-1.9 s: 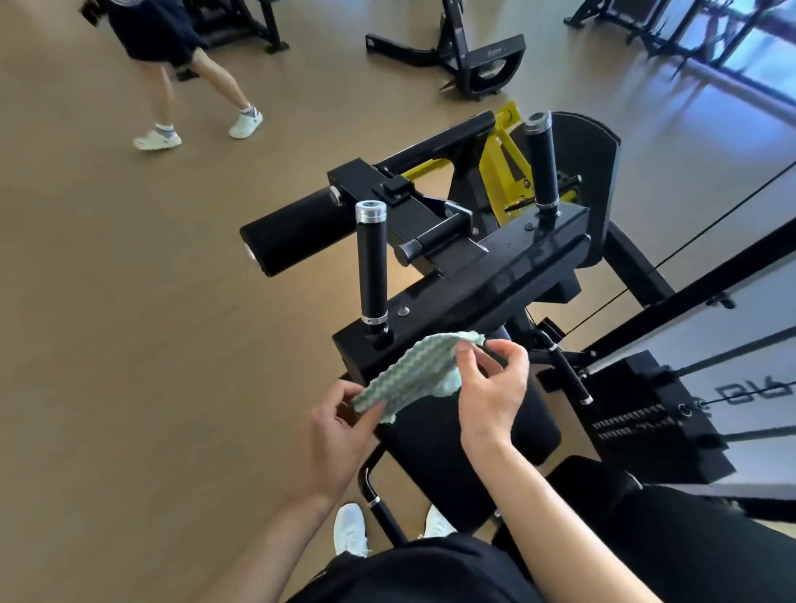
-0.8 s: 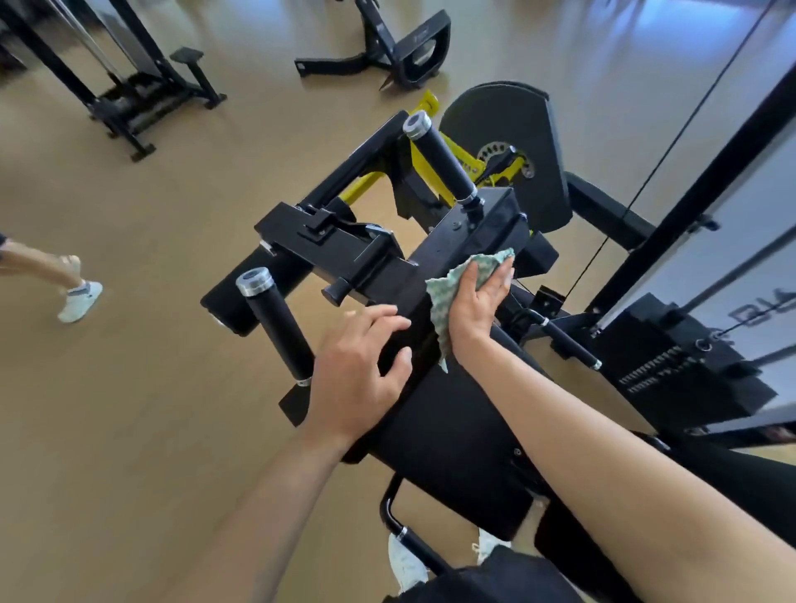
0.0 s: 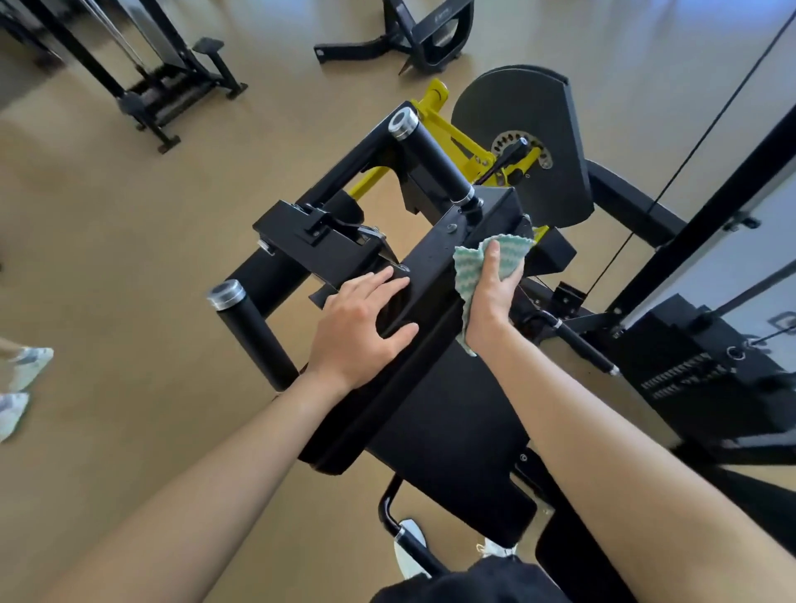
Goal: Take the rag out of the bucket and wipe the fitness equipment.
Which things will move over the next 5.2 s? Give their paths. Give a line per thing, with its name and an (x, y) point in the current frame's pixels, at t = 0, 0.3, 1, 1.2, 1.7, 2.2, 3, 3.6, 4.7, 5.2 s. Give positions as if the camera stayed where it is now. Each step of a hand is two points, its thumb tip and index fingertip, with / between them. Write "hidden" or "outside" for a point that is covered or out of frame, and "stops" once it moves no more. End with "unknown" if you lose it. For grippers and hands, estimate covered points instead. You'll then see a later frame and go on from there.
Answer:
green striped rag: (483, 265) (436, 328) (500, 244) (507, 241) (398, 382) (450, 319) (511, 245) (444, 317) (360, 424) (353, 476)
left hand: (413, 321)/(405, 276) (414, 320)/(403, 276) (411, 319)/(400, 276) (412, 319)/(401, 276) (409, 312)/(401, 277) (407, 313)/(398, 282) (408, 311)/(401, 281) (409, 313)/(401, 282) (396, 330)/(397, 296) (280, 447)/(295, 421)
right hand: (492, 243)/(515, 254) (442, 305)/(442, 307) (520, 196)/(496, 233) (516, 197)/(500, 228) (396, 347)/(392, 353) (457, 274)/(451, 296) (536, 203)/(509, 223) (428, 309)/(472, 284) (335, 410)/(391, 373) (331, 466)/(371, 429)

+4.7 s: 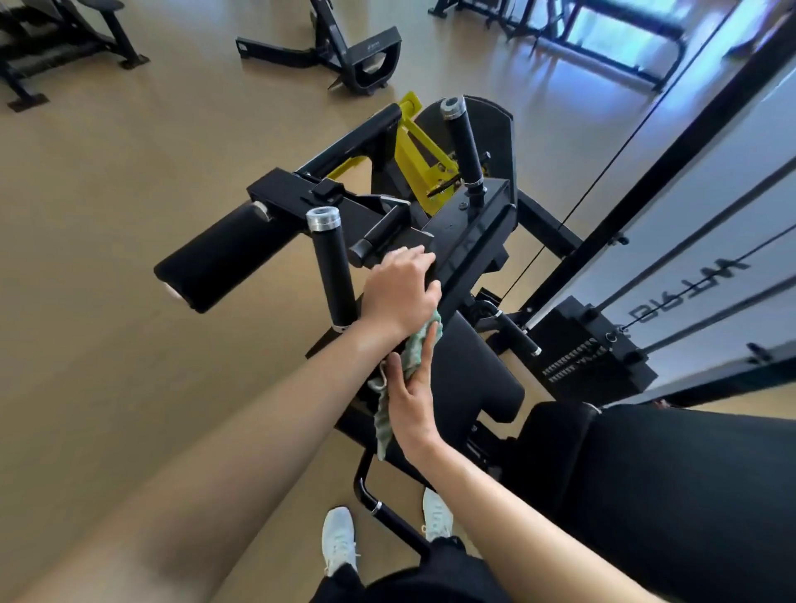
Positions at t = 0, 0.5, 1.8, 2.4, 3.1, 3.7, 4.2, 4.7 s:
green striped rag: (405, 362) (402, 408) (366, 414) (379, 401) (386, 401) (360, 407) (391, 424) (439, 351)
left hand: (435, 279)/(430, 254) (348, 376)/(357, 354) (343, 418)/(338, 418) (357, 410)/(352, 407) (358, 409)/(362, 412) (327, 384)/(348, 379) (384, 432)/(389, 426) (350, 408)/(347, 407)
right hand: (384, 348)/(431, 317) (382, 400)/(416, 365) (381, 423)/(388, 410) (414, 396)/(416, 389) (395, 377)/(398, 365) (388, 409)/(384, 391) (414, 407)/(414, 391) (427, 363)/(442, 333)

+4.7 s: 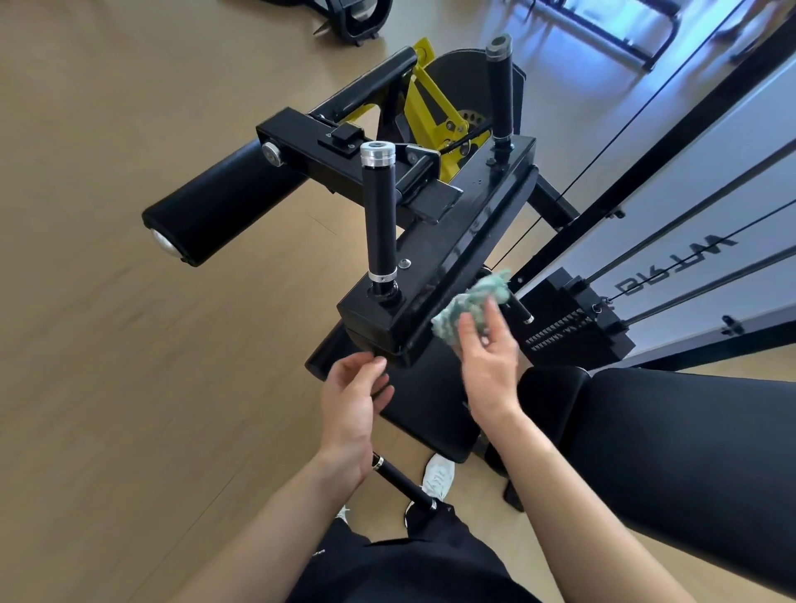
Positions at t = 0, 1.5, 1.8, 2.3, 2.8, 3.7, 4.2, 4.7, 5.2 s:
green striped rag: (470, 307) (515, 211) (498, 236) (490, 263) (525, 393) (706, 513) (783, 513) outside outside
left hand: (380, 361)/(376, 360) (459, 353)/(450, 318) (456, 347)/(446, 309) (450, 344)/(447, 310) (520, 392)/(514, 366) (744, 513)/(740, 505) (774, 465)/outside outside outside
right hand: (459, 317)/(472, 289) (499, 226)/(508, 206) (489, 243)/(497, 225) (492, 255)/(494, 236) (534, 378)/(516, 373) (704, 509)/(724, 508) outside outside outside

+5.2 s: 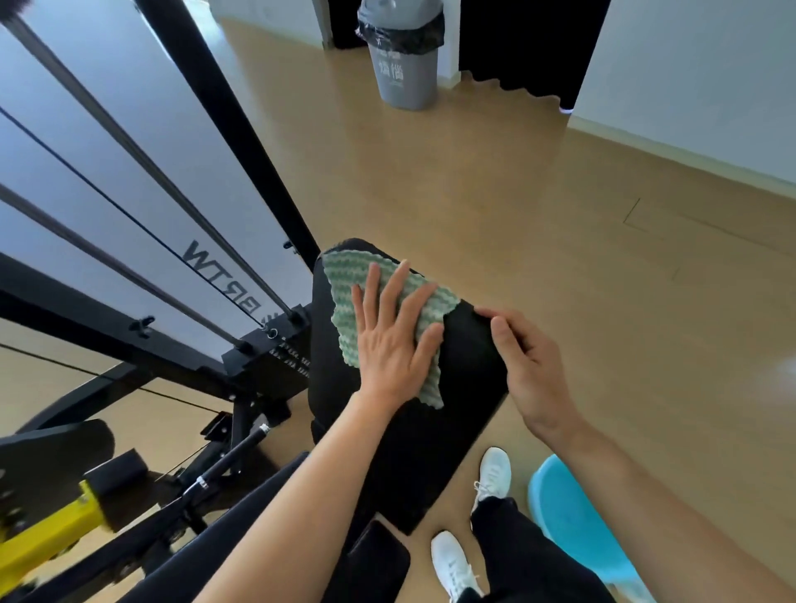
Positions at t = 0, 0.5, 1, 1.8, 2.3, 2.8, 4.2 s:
green striped rag: (388, 317) (381, 300) (396, 337) (427, 425) (335, 369) (416, 442) (345, 416)
left hand: (435, 314)/(429, 281) (424, 283)/(438, 280) (442, 347)/(426, 294) (466, 417)/(417, 383) (325, 333)/(302, 325) (458, 431)/(405, 408) (336, 381)/(313, 384)
right hand: (494, 319)/(474, 314) (507, 318)/(479, 330) (501, 325)/(491, 351) (505, 332)/(481, 333) (469, 383)/(481, 371) (464, 397)/(477, 373) (431, 439)/(449, 417)

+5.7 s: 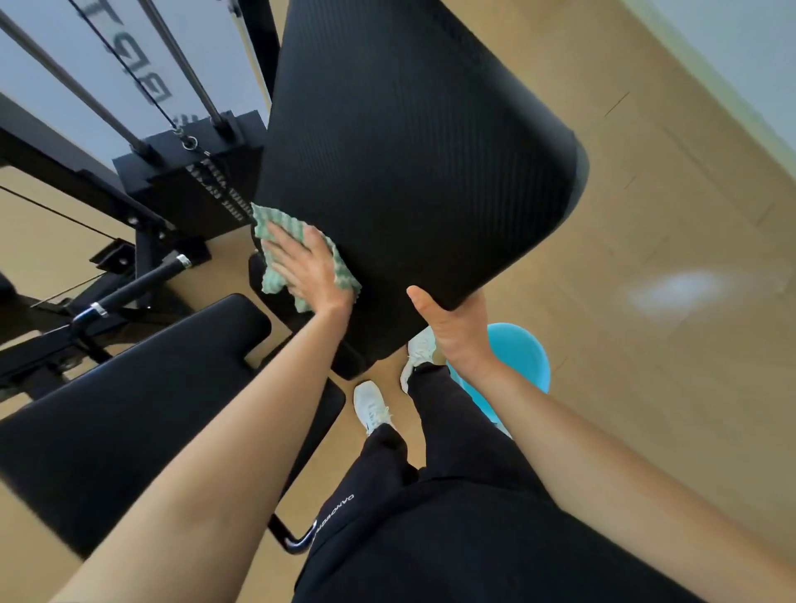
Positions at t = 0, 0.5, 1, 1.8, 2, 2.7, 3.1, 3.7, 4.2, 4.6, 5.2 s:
green striped rag: (300, 256) (341, 331) (277, 281) (295, 317) (276, 294) (354, 366) (363, 366) (406, 337) (507, 266) (541, 198) (385, 81)
left hand: (308, 225)/(287, 229) (339, 310)/(312, 312) (263, 262)/(252, 267) (262, 294)/(270, 309) (245, 275)/(255, 281) (324, 340)/(360, 350) (340, 342)/(366, 346) (386, 343)/(383, 341) (498, 289)/(475, 265) (518, 184)/(507, 190) (347, 83)/(347, 102)
right hand: (412, 292)/(436, 267) (378, 335)/(402, 316) (372, 335)/(396, 330) (372, 340)/(392, 335) (362, 340)/(385, 332) (361, 345)/(387, 331) (374, 368)/(374, 369) (448, 318)/(441, 315) (531, 303)/(533, 258) (551, 238)/(567, 153) (369, 90)/outside

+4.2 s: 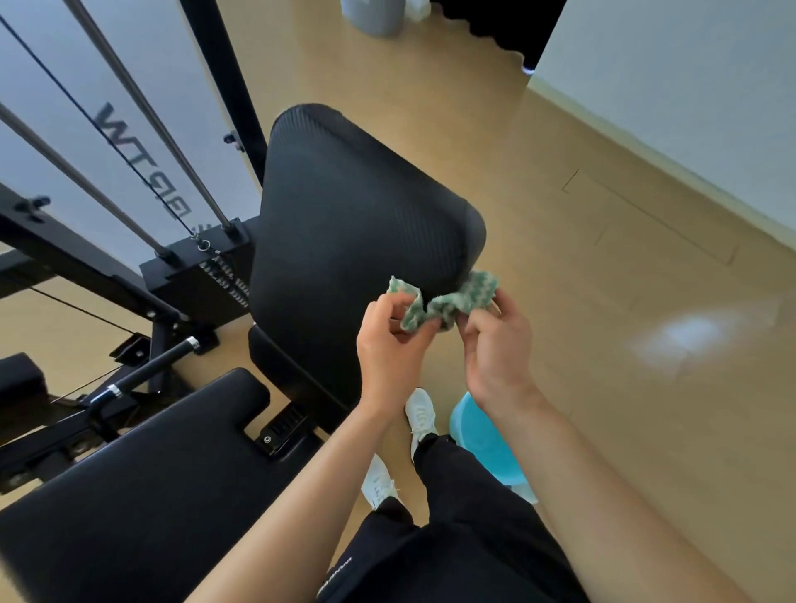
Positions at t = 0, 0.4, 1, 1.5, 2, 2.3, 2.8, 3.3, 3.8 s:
green striped rag: (443, 302) (451, 246) (336, 182) (272, 222) (259, 325) (264, 349) (258, 351) (281, 388) (310, 480)
left hand: (439, 321)/(418, 304) (433, 238)/(426, 244) (309, 187)/(313, 199) (260, 244)/(266, 252) (265, 345)/(257, 345) (275, 352)/(260, 352) (270, 379)/(271, 379) (309, 425)/(312, 425) (312, 507)/(317, 508)
right hand: (466, 329)/(463, 294) (466, 274)/(461, 214) (324, 189)/(329, 104) (259, 241)/(228, 176) (260, 316)/(250, 300) (259, 342)/(251, 324) (255, 371)/(253, 358) (295, 398)/(294, 409) (303, 471)/(309, 468)

